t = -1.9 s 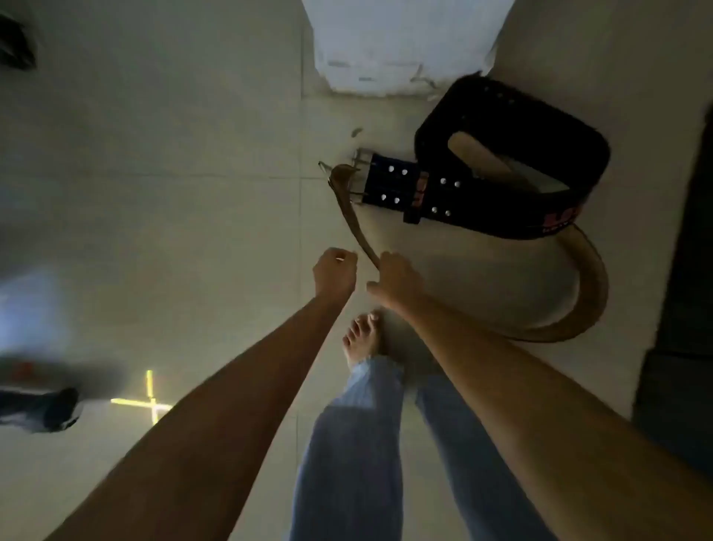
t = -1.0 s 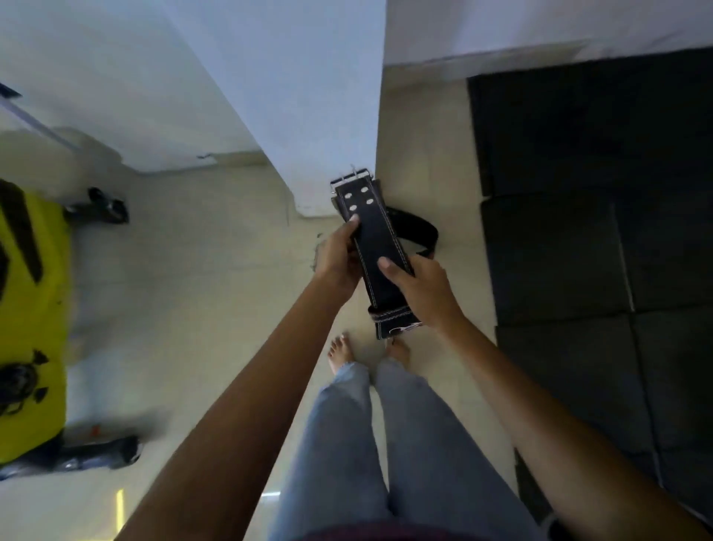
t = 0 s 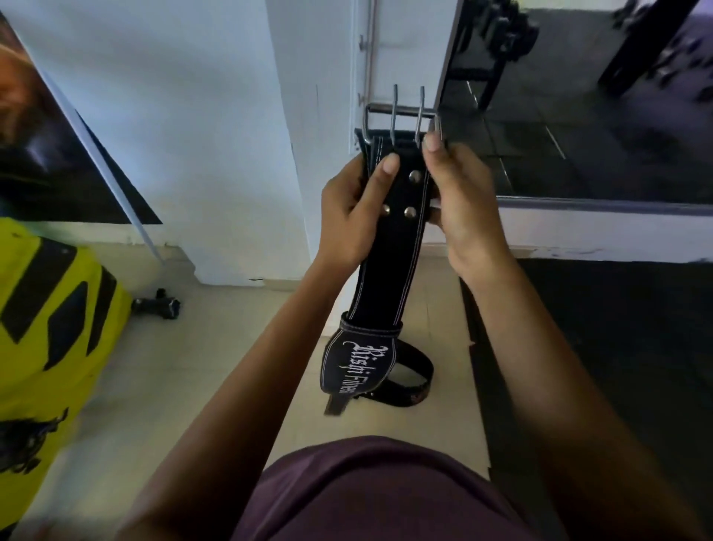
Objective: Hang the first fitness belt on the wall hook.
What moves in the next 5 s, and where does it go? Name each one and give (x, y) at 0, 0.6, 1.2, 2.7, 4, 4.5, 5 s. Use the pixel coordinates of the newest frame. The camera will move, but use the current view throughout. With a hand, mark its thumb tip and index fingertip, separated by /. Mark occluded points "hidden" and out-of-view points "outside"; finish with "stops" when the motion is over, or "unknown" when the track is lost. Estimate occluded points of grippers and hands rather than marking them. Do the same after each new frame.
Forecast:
black Rishi Fitness belt with tan lining: (371, 323) (363, 313) (389, 348) (404, 339) outside outside outside
left hand: (386, 163)/(398, 177) (368, 152)/(381, 167) (388, 184)/(396, 205) (389, 220)/(357, 173) unknown
right hand: (421, 138)/(409, 165) (392, 178)/(389, 202) (391, 305)/(388, 288) (415, 231)/(438, 203) unknown

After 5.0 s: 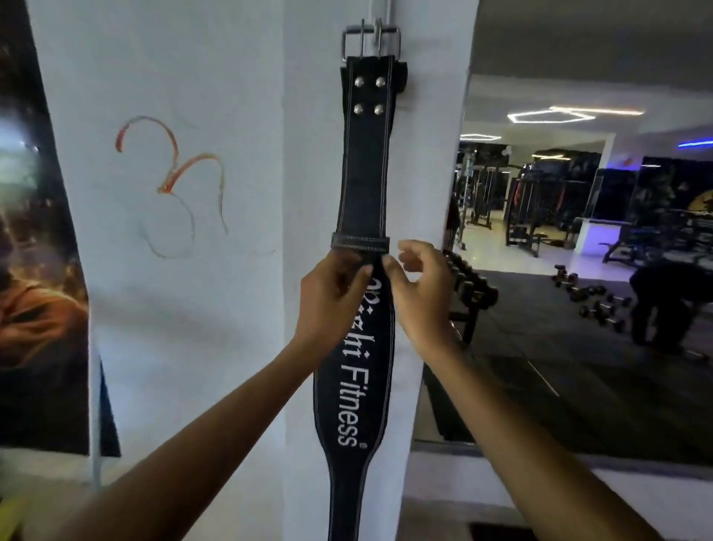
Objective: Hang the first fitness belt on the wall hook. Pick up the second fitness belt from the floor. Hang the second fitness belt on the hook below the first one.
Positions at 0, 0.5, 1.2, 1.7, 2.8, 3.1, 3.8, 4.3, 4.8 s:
black Rishi Fitness belt with tan lining: (359, 351) (358, 485) stops
left hand: (367, 267)/(365, 265) (367, 509)/(363, 509) outside outside outside outside outside outside outside
right hand: (386, 259)/(396, 248) (377, 509)/(381, 506) outside outside outside outside outside outside outside

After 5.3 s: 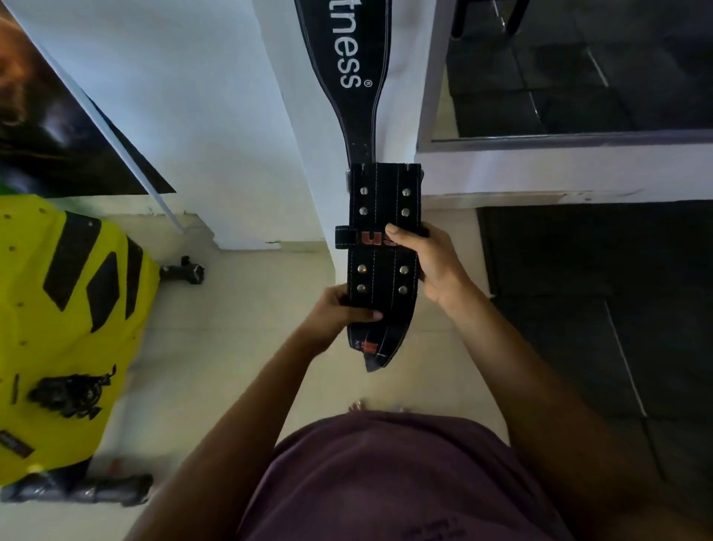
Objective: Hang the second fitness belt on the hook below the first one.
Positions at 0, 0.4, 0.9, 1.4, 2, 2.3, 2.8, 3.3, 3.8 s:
black USI belt with red logo: (382, 273) (370, 281) (378, 285) (370, 302) (368, 176) outside outside outside outside
left hand: (377, 319)/(379, 300) (358, 211)/(359, 205) (370, 255)/(376, 256) (362, 212)/(364, 217) outside outside unknown
right hand: (386, 232)/(386, 228) (370, 253)/(371, 242) (376, 246)/(379, 232) (386, 217)/(377, 220) outside outside unknown

